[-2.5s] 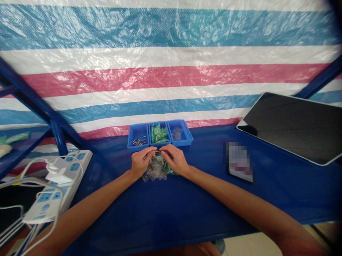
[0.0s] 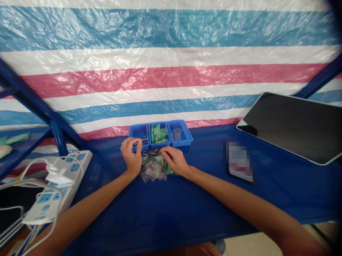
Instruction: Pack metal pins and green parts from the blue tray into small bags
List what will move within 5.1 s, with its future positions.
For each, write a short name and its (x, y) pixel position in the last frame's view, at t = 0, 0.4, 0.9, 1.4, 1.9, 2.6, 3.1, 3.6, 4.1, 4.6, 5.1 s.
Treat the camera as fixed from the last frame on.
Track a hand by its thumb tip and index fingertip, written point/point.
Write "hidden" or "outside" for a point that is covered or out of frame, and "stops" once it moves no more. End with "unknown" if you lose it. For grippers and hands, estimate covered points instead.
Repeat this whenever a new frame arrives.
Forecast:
left hand: (141, 143)/(140, 141) (143, 142)/(143, 141) (146, 143)/(146, 142) (148, 146)/(149, 146) (158, 160)/(162, 153) (156, 176)/(160, 155) (158, 168)/(160, 155) (157, 152)/(156, 151) (153, 147)/(154, 143) (155, 146)/(155, 143) (157, 153)/(158, 149)
right hand: (164, 154)/(159, 153) (163, 154)/(159, 154) (163, 155)/(158, 155) (164, 154)/(160, 153) (165, 154)/(167, 150) (165, 174)/(165, 152) (165, 171)/(164, 153) (167, 150)/(163, 148) (163, 150)/(161, 149) (163, 146)/(162, 145) (166, 151)/(163, 148)

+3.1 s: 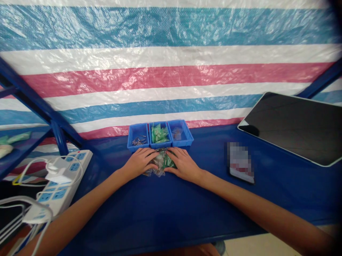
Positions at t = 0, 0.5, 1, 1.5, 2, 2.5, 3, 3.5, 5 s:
small clear zip bag: hidden hidden (159, 145) (158, 144) (161, 148) (161, 149) (158, 146) (159, 152) (158, 151)
left hand: (158, 168)/(160, 155) (157, 152)/(157, 151) (153, 147)/(155, 142) (155, 146)/(156, 143) (157, 153)/(158, 149) (154, 152)/(158, 148) (154, 152)/(156, 149) (156, 154)/(158, 152) (156, 154)/(158, 151)
right hand: (165, 171)/(165, 153) (167, 150)/(163, 148) (163, 150)/(161, 149) (164, 146)/(162, 145) (166, 151)/(164, 148) (169, 150)/(162, 146) (165, 151)/(161, 148) (163, 152)/(161, 152) (163, 153)/(160, 151)

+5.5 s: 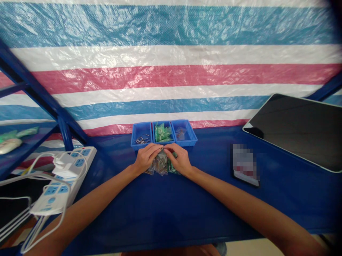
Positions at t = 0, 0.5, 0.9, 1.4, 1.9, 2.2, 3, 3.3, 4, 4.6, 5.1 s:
small clear zip bag: (163, 149) (171, 132) (181, 132) stops
left hand: (159, 152)/(164, 148) (155, 148)/(156, 143) (155, 149)/(159, 148) stops
right hand: (166, 152)/(163, 150) (176, 135)/(175, 137) (186, 129)/(186, 129) (170, 149)/(170, 148) (169, 157)/(167, 154) (166, 164)/(166, 155) (169, 171)/(170, 158) (168, 170)/(170, 158) (165, 146)/(169, 149) (167, 148)/(168, 149) (166, 149)/(166, 148)

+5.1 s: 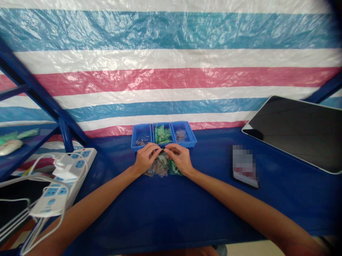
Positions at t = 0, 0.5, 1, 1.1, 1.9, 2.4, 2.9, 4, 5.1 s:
thin metal pin: (162, 149) (163, 150) (162, 150) (161, 150) (152, 146) (146, 137) hidden hidden hidden
small clear zip bag: hidden hidden hidden hidden hidden hidden (160, 163) (163, 151) (164, 151)
left hand: (159, 152)/(161, 151) (160, 154)/(161, 150) (159, 152)/(160, 153) (158, 152)/(160, 153) (154, 148)/(154, 148) (146, 140)/(144, 137) (151, 148)/(154, 149) (159, 153)/(161, 146) (163, 156)/(163, 149)
right hand: (166, 150)/(166, 149) (168, 149)/(168, 156) (166, 151)/(164, 148) (166, 151)/(164, 151) (167, 151)/(164, 148) (168, 150)/(163, 151) (161, 160)/(166, 163) (169, 151)/(166, 152) (168, 150)/(168, 148)

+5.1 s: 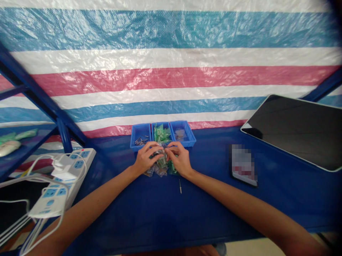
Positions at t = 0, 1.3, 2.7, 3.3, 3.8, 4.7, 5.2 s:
small clear zip bag: (164, 151) (162, 150) (160, 147) (178, 134) stops
thin metal pin: (180, 186) (180, 186) (180, 186) (180, 186) (169, 180) (164, 150) (164, 147)
left hand: (162, 156)/(162, 149) (158, 152)/(160, 150) (155, 151)/(157, 149) (152, 149)/(154, 145) (152, 149)/(154, 145) (155, 150)/(158, 147) (161, 153)/(162, 148)
right hand: (167, 150)/(168, 147) (166, 151)/(163, 150) (165, 150)/(163, 150) (179, 133)/(180, 130) (169, 180)/(165, 175) (168, 148)/(169, 148) (169, 147)/(167, 147)

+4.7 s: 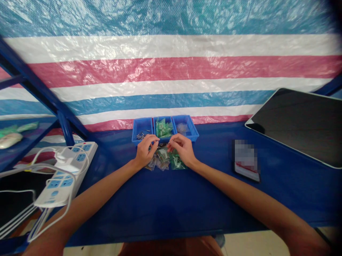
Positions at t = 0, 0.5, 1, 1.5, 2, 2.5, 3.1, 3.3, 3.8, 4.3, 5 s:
right hand: (170, 142)/(171, 142) (171, 142)/(169, 141) (171, 142)/(169, 142) (169, 143)/(167, 144) (170, 143)/(168, 146) (169, 143)/(167, 145) (169, 144)/(167, 143) (169, 143)/(167, 145) (170, 142)/(169, 146) (168, 144)/(166, 143) (166, 146)/(164, 146)

